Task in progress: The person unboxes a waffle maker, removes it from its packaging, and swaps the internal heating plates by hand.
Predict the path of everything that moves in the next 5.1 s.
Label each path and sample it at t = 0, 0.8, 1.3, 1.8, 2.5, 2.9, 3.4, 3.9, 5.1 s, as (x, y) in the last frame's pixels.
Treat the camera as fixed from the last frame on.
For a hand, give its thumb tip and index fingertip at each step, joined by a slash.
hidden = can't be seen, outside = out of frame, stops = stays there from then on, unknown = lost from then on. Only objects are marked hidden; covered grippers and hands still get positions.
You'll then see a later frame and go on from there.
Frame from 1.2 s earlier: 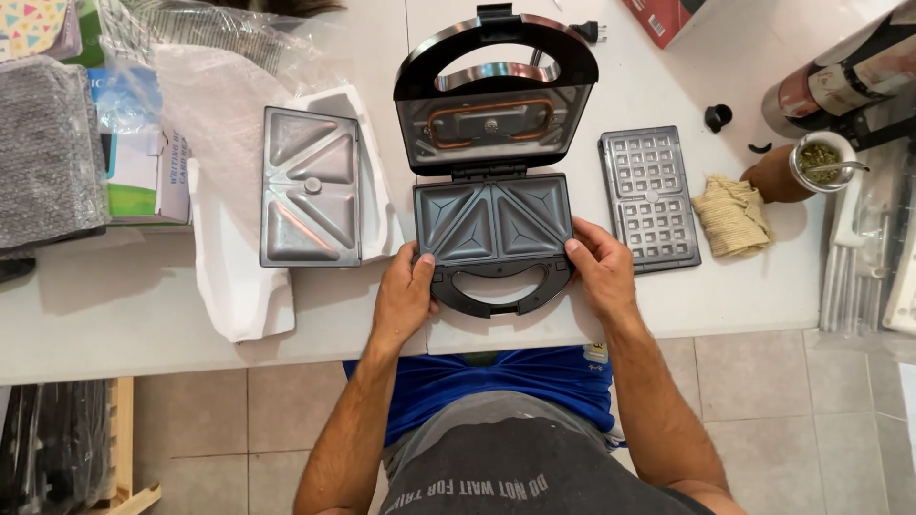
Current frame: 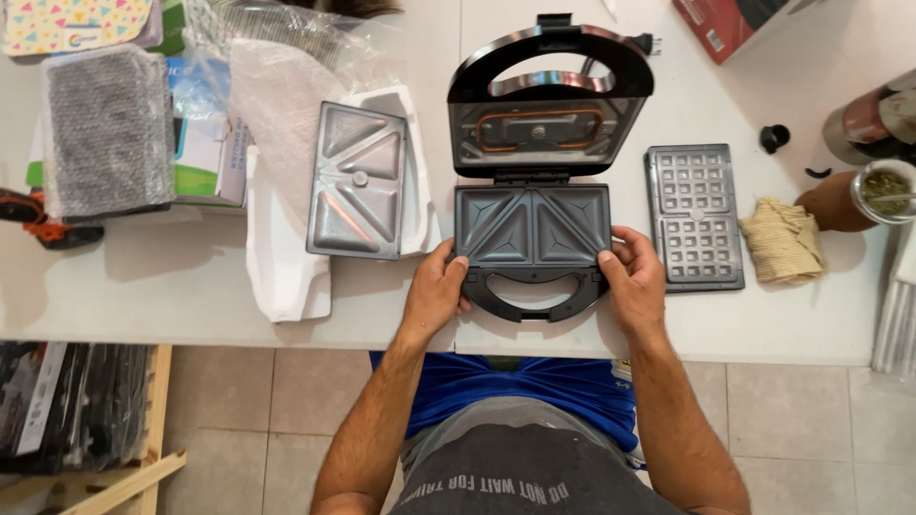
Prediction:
triangle-pattern sandwich plate: (358, 180) (358, 180) (358, 180) (358, 181) (369, 132) (496, 202) (532, 208) (717, 150) (550, 129)
white bubble wrap sleeve: (286, 126) (286, 126) (286, 126) (286, 126) (280, 143) (319, 190) (319, 190) (351, 207) (386, 256)
left hand: (461, 261)/(466, 246) (460, 294)/(443, 268) (281, 223)/(258, 216) (322, 232)/(305, 259) (288, 199)/(298, 180) (392, 240)/(416, 249) (438, 239)/(453, 255) (409, 264)/(384, 214) (461, 150)/(453, 169)
right hand: (613, 257)/(621, 230) (605, 276)/(624, 242) (597, 281)/(627, 243) (602, 264)/(636, 239) (415, 167)/(405, 142) (582, 201)/(562, 187) (614, 214)/(598, 197) (784, 207)/(802, 163) (640, 150)/(638, 143)

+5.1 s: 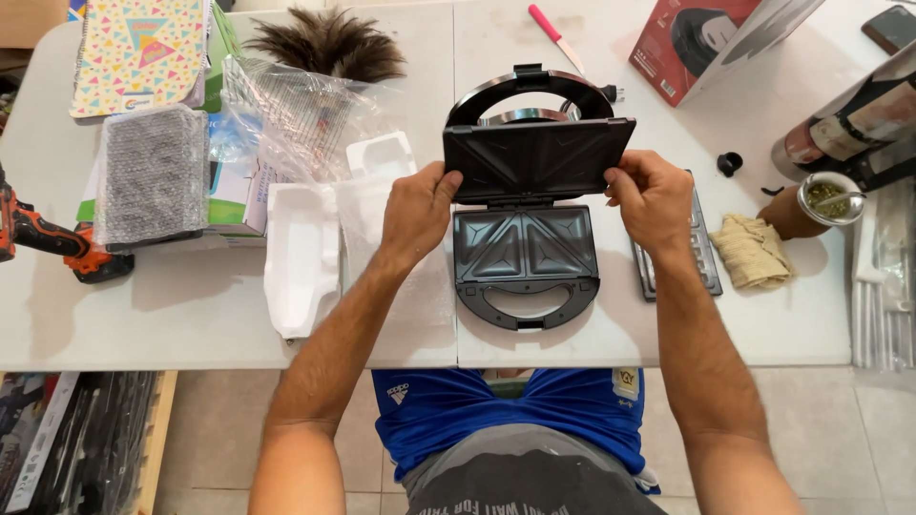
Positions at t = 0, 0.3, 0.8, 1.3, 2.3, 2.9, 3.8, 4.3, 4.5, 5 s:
white bubble wrap sleeve: (394, 250) (394, 250) (394, 250) (394, 250) (394, 250) (394, 250) (394, 250) (400, 248) (421, 210) (425, 229)
stack of waffle plates: (684, 236) (684, 236) (684, 236) (684, 236) (684, 236) (684, 236) (684, 236) (684, 236) (684, 236) (663, 227)
left hand: (460, 173)/(454, 191) (453, 184)/(445, 193) (448, 184)/(442, 189) (452, 181)/(446, 185) (465, 130)/(465, 117) (465, 128)/(464, 127) (464, 153)/(447, 121) (372, 194)/(376, 173) (357, 165)/(355, 151) (380, 211)/(353, 184)
right hand: (611, 167)/(609, 162) (598, 167)/(601, 163) (594, 169)/(602, 168) (598, 173)/(604, 172) (590, 120)/(589, 125) (587, 119)/(590, 131) (609, 151)/(619, 127) (662, 260)/(680, 242) (669, 263)/(716, 234) (636, 262)/(703, 206)

